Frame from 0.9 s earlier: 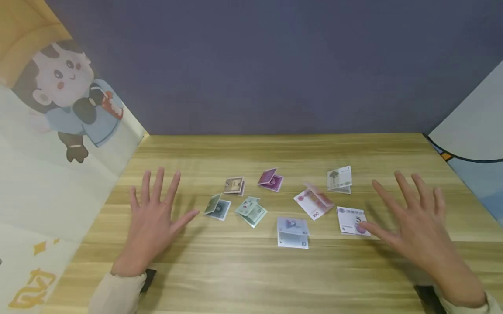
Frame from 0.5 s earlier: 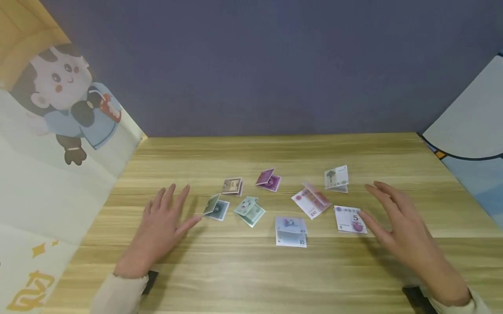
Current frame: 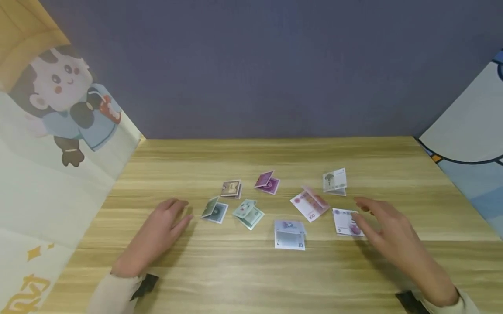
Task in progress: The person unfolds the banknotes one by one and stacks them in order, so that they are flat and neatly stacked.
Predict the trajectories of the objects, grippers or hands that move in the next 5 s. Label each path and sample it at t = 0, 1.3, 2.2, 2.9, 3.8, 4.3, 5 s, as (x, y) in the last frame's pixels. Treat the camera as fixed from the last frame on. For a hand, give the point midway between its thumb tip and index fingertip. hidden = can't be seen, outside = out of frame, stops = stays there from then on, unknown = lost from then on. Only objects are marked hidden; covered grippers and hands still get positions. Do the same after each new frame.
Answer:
pink 100 banknote: (310, 203) (308, 200) (293, 198) (284, 228) (287, 264) (287, 267) (284, 237)
left hand: (190, 210) (206, 219) (262, 213) (257, 226) (259, 260) (259, 261) (258, 233)
right hand: (360, 210) (326, 192) (316, 191) (314, 222) (322, 269) (323, 273) (316, 241)

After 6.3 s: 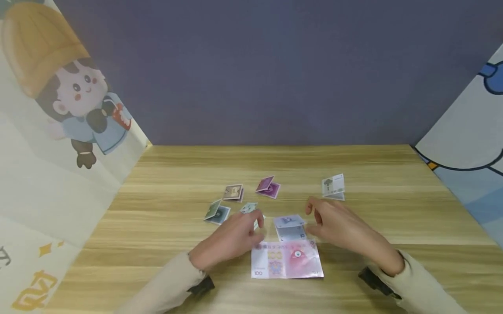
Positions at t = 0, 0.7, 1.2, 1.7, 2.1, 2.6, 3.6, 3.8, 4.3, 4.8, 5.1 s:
blue 10 banknote: (291, 228) (286, 215) (278, 216) (275, 207) (276, 217) (280, 226) (284, 259) (285, 257) (285, 253) (290, 238) (290, 237)
left hand: (266, 235) (261, 210) (276, 206) (265, 200) (256, 209) (255, 223) (259, 258) (259, 257) (261, 250) (266, 237) (266, 236)
right hand: (309, 225) (303, 208) (297, 207) (286, 206) (287, 209) (294, 217) (298, 247) (299, 247) (302, 243) (306, 227) (308, 228)

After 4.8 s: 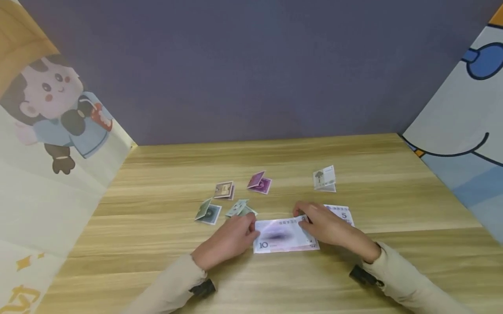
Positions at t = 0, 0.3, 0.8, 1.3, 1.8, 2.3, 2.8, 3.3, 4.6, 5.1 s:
purple 5 banknote: (340, 215) (340, 215) (340, 215) (340, 215) (340, 215) (340, 217) (337, 215) (327, 209) (306, 208) (292, 217)
left hand: (259, 234) (259, 233) (263, 236) (263, 236) (262, 241) (251, 246) (249, 252) (253, 240) (278, 212) (265, 221)
right hand: (299, 222) (301, 223) (303, 226) (305, 229) (324, 214) (334, 221) (335, 215) (330, 210) (304, 205) (298, 210)

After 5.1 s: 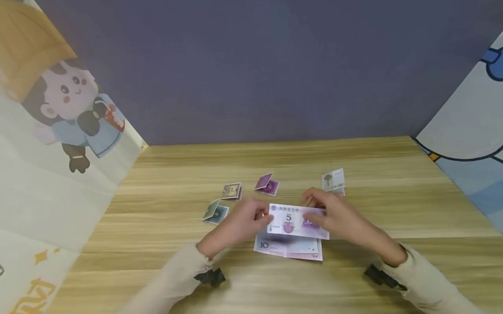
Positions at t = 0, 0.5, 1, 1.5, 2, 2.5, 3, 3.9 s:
purple 5 banknote: (298, 222) (289, 240) (287, 240) (286, 239) (288, 230) stops
left hand: (271, 224) (268, 240) (265, 241) (264, 241) (278, 243) (276, 241) (277, 242) (274, 232)
right hand: (305, 213) (303, 235) (302, 240) (300, 246) (302, 237) (300, 239) (300, 240) (302, 225)

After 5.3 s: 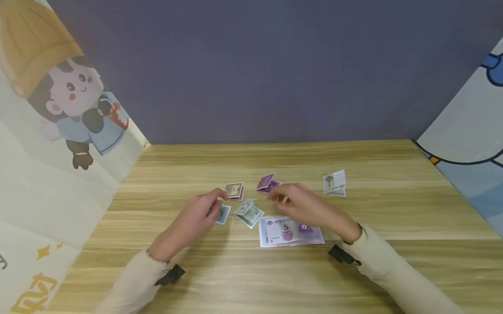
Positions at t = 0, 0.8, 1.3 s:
left hand: (224, 203) (247, 210) (239, 202)
right hand: (273, 203) (263, 202) (260, 207)

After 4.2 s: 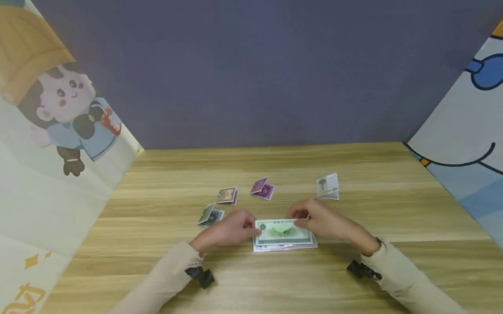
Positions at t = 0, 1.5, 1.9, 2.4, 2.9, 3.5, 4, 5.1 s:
left hand: (257, 238) (260, 241) (260, 242) (262, 240) (265, 237) (267, 234) (273, 233) (286, 215)
right hand: (294, 224) (293, 229) (287, 241) (283, 240) (284, 236) (287, 229) (289, 221) (330, 173)

